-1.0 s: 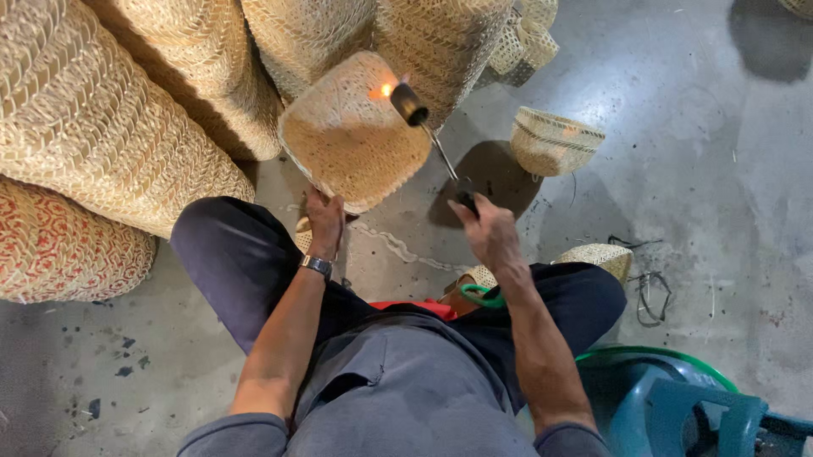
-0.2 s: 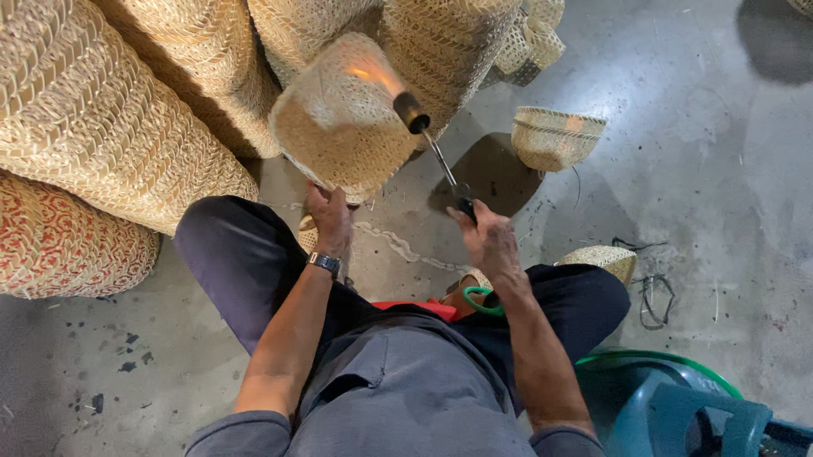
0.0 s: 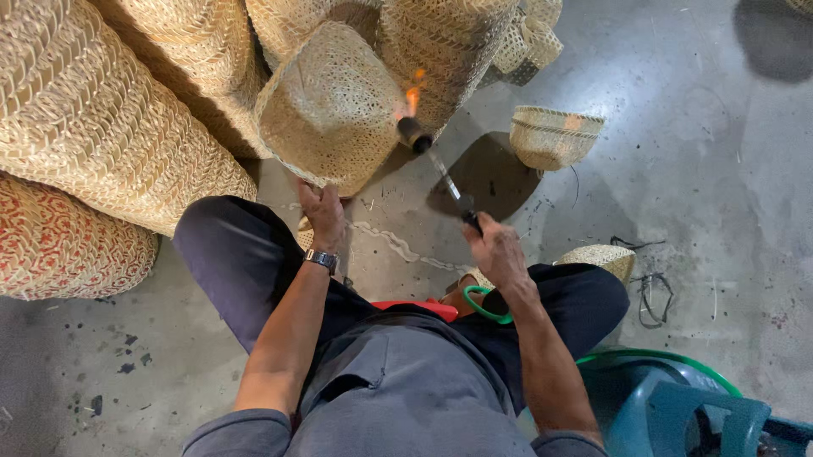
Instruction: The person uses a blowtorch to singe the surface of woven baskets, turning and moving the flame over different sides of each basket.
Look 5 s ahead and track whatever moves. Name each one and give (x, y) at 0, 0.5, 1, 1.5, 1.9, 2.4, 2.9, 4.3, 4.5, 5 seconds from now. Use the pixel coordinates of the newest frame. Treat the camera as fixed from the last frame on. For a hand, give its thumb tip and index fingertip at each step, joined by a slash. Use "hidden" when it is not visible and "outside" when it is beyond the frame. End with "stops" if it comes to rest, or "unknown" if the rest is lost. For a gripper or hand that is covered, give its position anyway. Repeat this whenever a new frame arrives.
square woven basket: (330, 109) (352, 119) (416, 149) (452, 220) (406, 172) (377, 151) (367, 147) (328, 106) (327, 92) (326, 93)
gas blowtorch: (440, 169) (447, 134) (520, 111) (541, 122) (462, 142) (414, 167) (406, 155) (464, 147) (444, 180) (433, 190)
left hand: (331, 185)/(312, 161) (344, 188)/(335, 177) (404, 225)/(399, 211) (389, 234)/(391, 203) (362, 213)/(359, 199) (351, 204)/(341, 188) (337, 196)/(321, 182) (315, 168)/(302, 151) stops
right hand: (461, 227)/(471, 224) (470, 197)/(475, 197) (471, 187)/(491, 190) (524, 203)/(538, 203) (487, 219)/(489, 208) (437, 219)/(448, 218) (441, 215)/(447, 211) (492, 206)/(489, 209) (474, 226)/(487, 237) (468, 228)/(481, 238)

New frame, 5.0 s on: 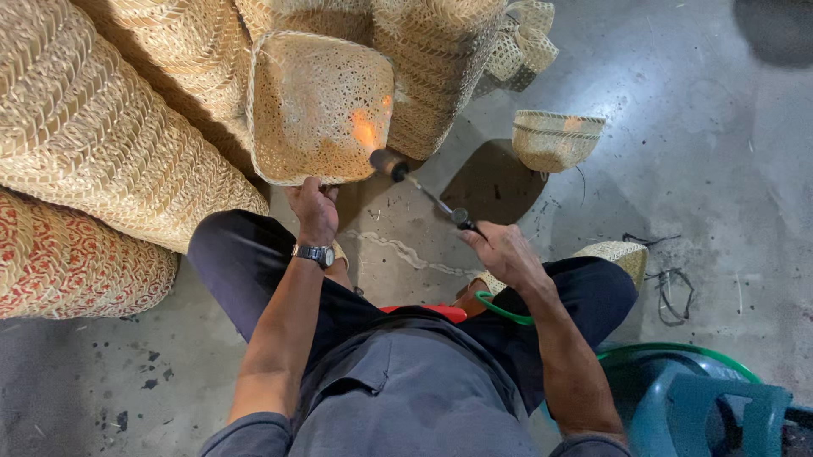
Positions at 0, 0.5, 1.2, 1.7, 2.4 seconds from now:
square woven basket: (320, 109) (351, 118) (379, 151) (443, 203) (427, 174)
gas blowtorch: (427, 194) (429, 177) (454, 155) (534, 133) (537, 106)
left hand: (317, 177)/(298, 161) (336, 184)/(323, 171) (336, 187)/(341, 180) (378, 196)/(377, 181) (403, 259)/(402, 247)
right hand: (462, 229)/(476, 238) (448, 216)/(460, 221) (478, 220)/(483, 218) (511, 222)/(524, 227) (520, 206)/(526, 206)

